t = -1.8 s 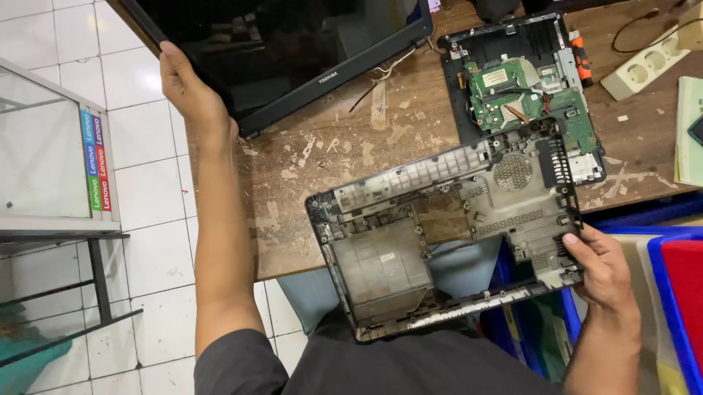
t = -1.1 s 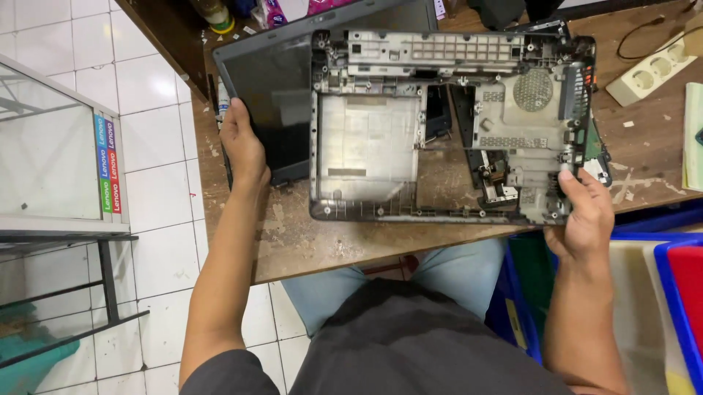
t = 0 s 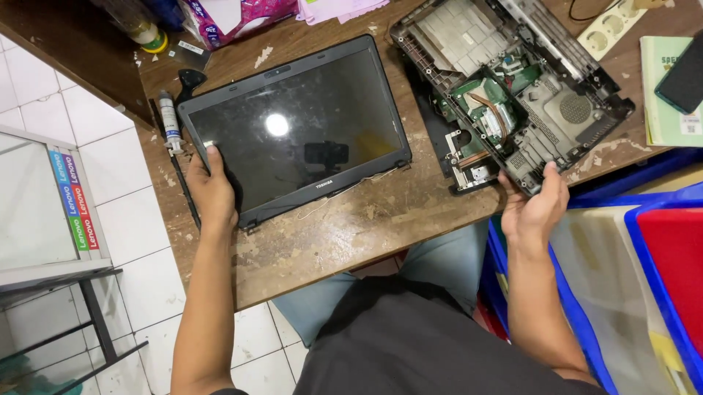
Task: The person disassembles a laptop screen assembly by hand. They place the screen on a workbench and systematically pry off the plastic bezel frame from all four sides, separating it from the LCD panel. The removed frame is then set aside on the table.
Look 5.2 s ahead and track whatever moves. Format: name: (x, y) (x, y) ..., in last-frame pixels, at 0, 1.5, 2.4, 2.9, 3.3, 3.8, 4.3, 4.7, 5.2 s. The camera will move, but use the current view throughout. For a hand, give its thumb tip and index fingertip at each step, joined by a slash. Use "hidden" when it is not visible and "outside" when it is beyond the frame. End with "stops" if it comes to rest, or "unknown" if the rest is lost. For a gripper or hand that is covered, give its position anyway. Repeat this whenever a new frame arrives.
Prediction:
black Toshiba laptop screen assembly: (294, 129) (297, 131) (300, 132) (301, 137) (297, 149) (301, 162) (318, 151) (315, 147) (311, 143)
left hand: (207, 140)/(223, 148) (209, 154)/(223, 168) (196, 164)/(217, 173) (195, 162)/(214, 175) (191, 149)/(201, 165) (238, 90)/(235, 107) (289, 63)/(286, 62) (294, 67)/(286, 61) (352, 242)/(343, 214)
right hand: (555, 165)/(541, 168) (511, 170)/(524, 161) (395, 110)/(399, 87) (400, 117)/(403, 97) (394, 153)/(404, 117) (369, 232)/(365, 203) (351, 238)/(352, 229) (342, 232)/(346, 226) (363, 226)/(361, 219)

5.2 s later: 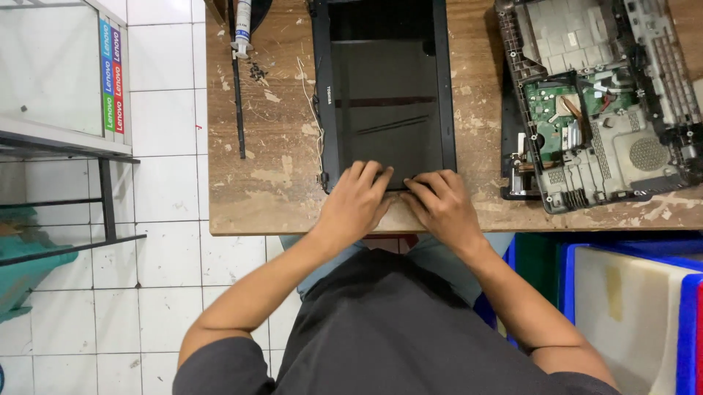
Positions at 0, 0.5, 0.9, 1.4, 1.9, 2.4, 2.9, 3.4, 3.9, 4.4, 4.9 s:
black Toshiba laptop screen assembly: (384, 88) (386, 105) (385, 104) (386, 107) (386, 109) (384, 109) (379, 112) (381, 111) (379, 102) (385, 65) (386, 56)
left hand: (388, 204)/(390, 173) (398, 202)/(385, 192) (399, 196)/(385, 190) (393, 195)/(392, 191) (377, 195)/(383, 201) (394, 206)/(385, 201) (381, 205)/(376, 201) (382, 209)/(375, 201) (384, 207)/(374, 192) (389, 164)/(382, 156) (394, 149)/(389, 144)
right hand: (405, 192)/(406, 184) (405, 202)/(410, 189) (407, 200)/(411, 188) (407, 200)/(412, 190) (407, 201)/(412, 192) (403, 201)/(413, 195) (387, 218)/(390, 199) (396, 211)/(400, 199) (405, 199)/(410, 197) (405, 166)/(414, 157) (409, 159)/(406, 148)

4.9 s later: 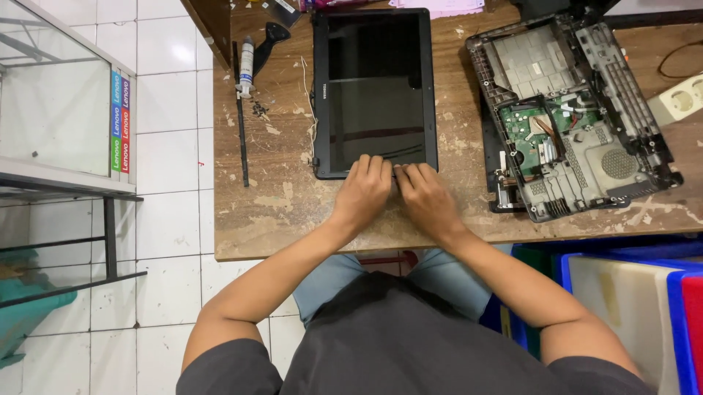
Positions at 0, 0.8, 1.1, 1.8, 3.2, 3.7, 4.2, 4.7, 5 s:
black Toshiba laptop screen assembly: (375, 92) (375, 93) (374, 92) (375, 92) (375, 109) stops
left hand: (388, 173)/(383, 170) (384, 179)/(379, 170) (389, 191)/(382, 169) (390, 185)/(383, 168) (391, 207)/(379, 190) (383, 195)/(380, 188) (387, 202)/(380, 187) stops
right hand: (402, 183)/(399, 173) (415, 176)/(413, 175) (418, 177)/(409, 171) (416, 181)/(409, 158) (396, 206)/(398, 192) (405, 200)/(406, 192) (398, 208)/(401, 193) (401, 214)/(399, 196) (401, 213)/(401, 199)

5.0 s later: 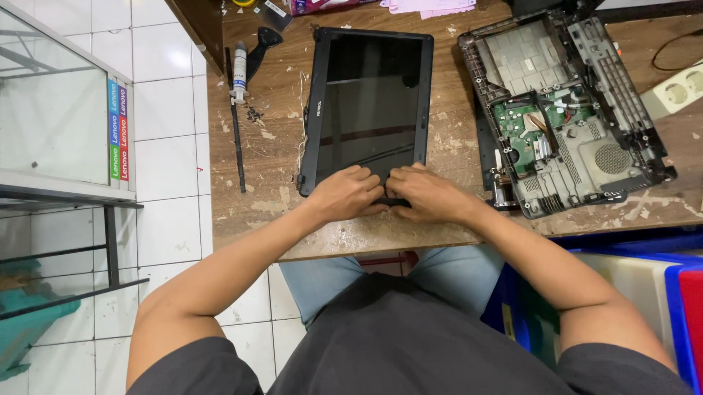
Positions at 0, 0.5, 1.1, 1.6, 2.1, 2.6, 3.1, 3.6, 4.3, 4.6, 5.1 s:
black Toshiba laptop screen assembly: (367, 113) (367, 113) (366, 114) (363, 121) (372, 129) (368, 117) (371, 118) (369, 116) (372, 140) (382, 128) (385, 113)
left hand: (385, 207)/(374, 193) (385, 209)/(369, 197) (381, 207)/(367, 195) (372, 214)/(356, 201) (345, 216)/(334, 194) (341, 201)/(332, 188) (363, 230)/(344, 199) (377, 223)/(357, 207) (341, 233)/(323, 223) (328, 210)/(321, 192) (335, 187)/(335, 167)
right hand: (397, 214)/(396, 200) (394, 213)/(394, 196) (385, 207)/(392, 195) (395, 222)/(392, 202) (360, 233)/(372, 216) (360, 223)/(363, 203) (372, 220)/(374, 190) (383, 206)/(387, 178) (364, 218)/(371, 198) (358, 200)/(364, 182) (348, 183)/(357, 164)

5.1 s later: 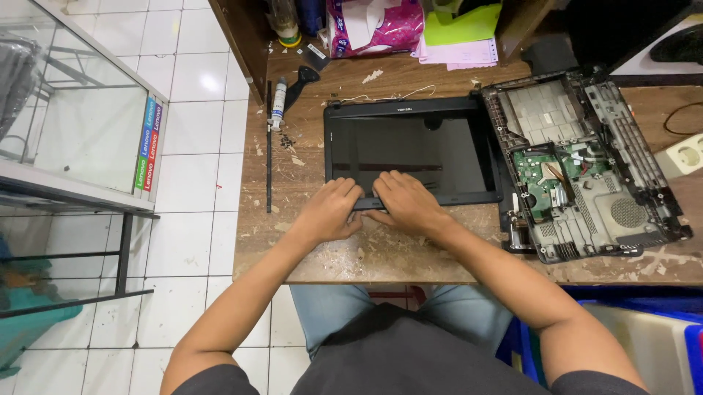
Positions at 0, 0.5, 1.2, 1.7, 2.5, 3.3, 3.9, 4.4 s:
left hand: (358, 216)/(359, 197) (367, 216)/(361, 199) (382, 216)/(384, 197) (393, 213)/(384, 196) (396, 214)/(382, 197) (395, 213)/(394, 193) stops
right hand: (370, 214)/(380, 197) (383, 217)/(392, 198) (395, 214)/(407, 198) (409, 214)/(422, 199) (418, 213)/(435, 198) (406, 213)/(424, 200) (415, 209)/(427, 198) (409, 211)/(427, 199)

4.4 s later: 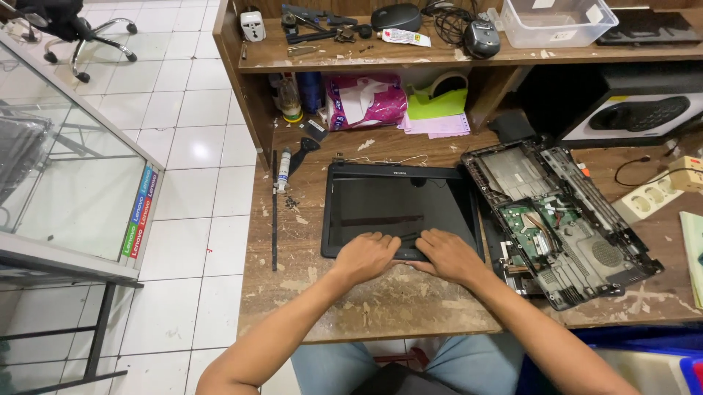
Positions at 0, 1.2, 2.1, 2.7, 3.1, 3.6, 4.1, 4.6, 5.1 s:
left hand: (398, 263)/(391, 247) (392, 260)/(379, 243) (415, 270)/(412, 244) (438, 272)/(426, 249) (436, 270)/(425, 250) (437, 270)/(426, 251) (438, 271)/(426, 251) (443, 274)/(430, 252) (444, 274)/(426, 253)
right hand: (409, 264)/(424, 251) (406, 264)/(423, 252) (428, 266)/(446, 256) (440, 267)/(453, 257) (437, 267)/(451, 257) (434, 268)/(452, 261) stops

